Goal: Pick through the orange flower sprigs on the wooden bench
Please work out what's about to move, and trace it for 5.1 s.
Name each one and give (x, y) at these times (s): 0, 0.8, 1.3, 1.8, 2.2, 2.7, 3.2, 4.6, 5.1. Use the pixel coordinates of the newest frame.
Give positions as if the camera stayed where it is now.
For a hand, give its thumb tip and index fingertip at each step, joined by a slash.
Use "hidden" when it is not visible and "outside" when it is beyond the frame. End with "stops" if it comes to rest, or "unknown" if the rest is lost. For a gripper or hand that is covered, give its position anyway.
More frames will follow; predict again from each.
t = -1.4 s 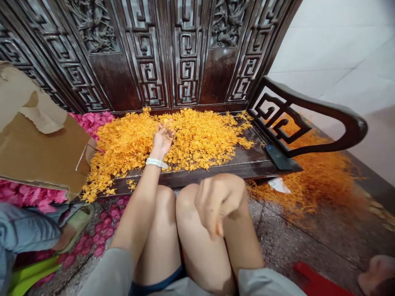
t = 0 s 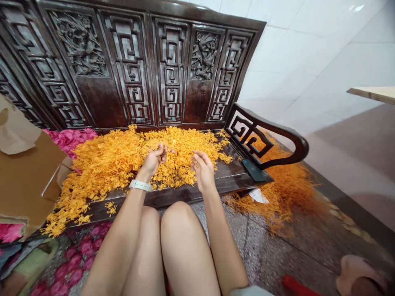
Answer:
orange flower sprig: (167, 153) (172, 155) (174, 159) (196, 157) (243, 161) hidden hidden hidden hidden
orange flower sprig: hidden hidden hidden hidden hidden hidden (167, 155) (183, 158) (186, 161)
left hand: (165, 142)/(166, 151) (171, 157)/(170, 159) (176, 162)/(175, 164) (163, 147)/(161, 148) (157, 137)/(161, 144) (182, 149)/(185, 155) (183, 146)/(178, 152) (193, 150)/(183, 155) (189, 149)/(182, 153)
right hand: (192, 154)/(192, 151) (182, 160)/(181, 158) (178, 159)/(178, 159) (196, 157)/(197, 161) (232, 168)/(215, 168) (199, 153)/(182, 156) (177, 164)/(182, 151) (190, 156)/(189, 159) (211, 159)/(208, 152)

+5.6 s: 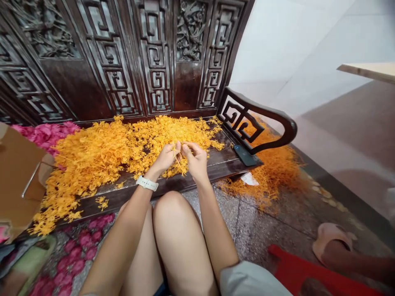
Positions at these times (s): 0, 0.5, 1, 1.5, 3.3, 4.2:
orange flower sprig: (178, 154) (222, 197) hidden hidden hidden hidden
orange flower sprig: hidden hidden (161, 152) (155, 158) (163, 161) (167, 170)
left hand: (187, 141)/(179, 156) (151, 123)/(156, 140) (169, 134)/(168, 146) (174, 139)/(171, 145) (171, 145)/(165, 146) (186, 166)/(177, 169)
right hand: (182, 145)/(180, 144) (209, 182)/(200, 176) (177, 147)/(192, 127) (177, 149)/(176, 149) (181, 151)/(186, 133) (175, 174)/(177, 159)

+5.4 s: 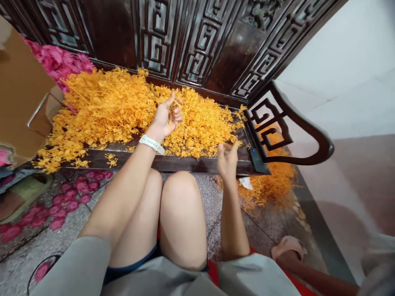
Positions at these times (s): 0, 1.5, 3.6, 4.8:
left hand: (178, 89)/(180, 103) (140, 118)/(137, 106) (171, 116)/(171, 93) unknown
right hand: (228, 144)/(222, 138) (179, 114)/(180, 114) (193, 102)/(192, 98) (191, 114)/(190, 112)

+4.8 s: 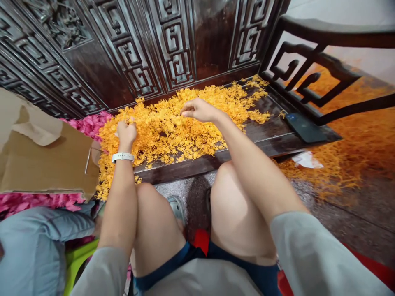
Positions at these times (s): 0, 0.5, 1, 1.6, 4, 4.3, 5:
right hand: (182, 118)/(182, 117) (178, 104)/(184, 103) (170, 101)/(176, 110) (182, 94)/(188, 99) (213, 55)/(201, 82) (196, 102)/(204, 92) (176, 109)/(185, 119)

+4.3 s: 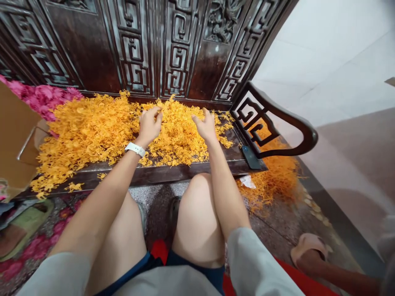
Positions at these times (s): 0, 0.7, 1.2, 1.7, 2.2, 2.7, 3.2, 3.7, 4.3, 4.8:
left hand: (162, 112)/(164, 111) (171, 122)/(173, 123) (139, 109)/(139, 112) (173, 124)/(168, 124) (166, 117)/(162, 121) (171, 121)/(164, 123) (178, 122)/(171, 124) (141, 109)/(136, 107) (170, 116)/(165, 120) (147, 99)/(149, 100)
right hand: (188, 114)/(195, 108) (171, 114)/(176, 125) (185, 118)/(185, 124) (164, 127)/(170, 127) (158, 122)/(168, 132) (165, 132)/(173, 136) (170, 125)/(176, 132) (163, 143)/(163, 147) (167, 114)/(168, 114) (176, 113)/(183, 103)

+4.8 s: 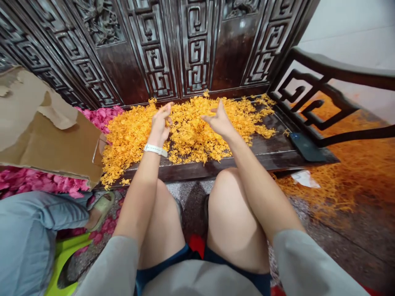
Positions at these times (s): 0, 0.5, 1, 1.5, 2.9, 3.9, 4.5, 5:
orange flower sprig: hidden hidden hidden hidden hidden (163, 104) (185, 102) (189, 106)
left hand: (171, 104)/(173, 104) (189, 120)/(188, 122) (186, 120)/(184, 123) (202, 132)/(199, 126) (180, 115)/(180, 119) (166, 109)/(166, 115) (184, 110)/(183, 114) (191, 114)/(189, 120)
right hand: (199, 111)/(206, 99) (194, 126)/(193, 127) (247, 96)/(246, 84) (199, 131)/(202, 125) (194, 152)/(203, 159) (202, 173)/(202, 179) (186, 129)/(191, 119) (188, 120)/(197, 127)

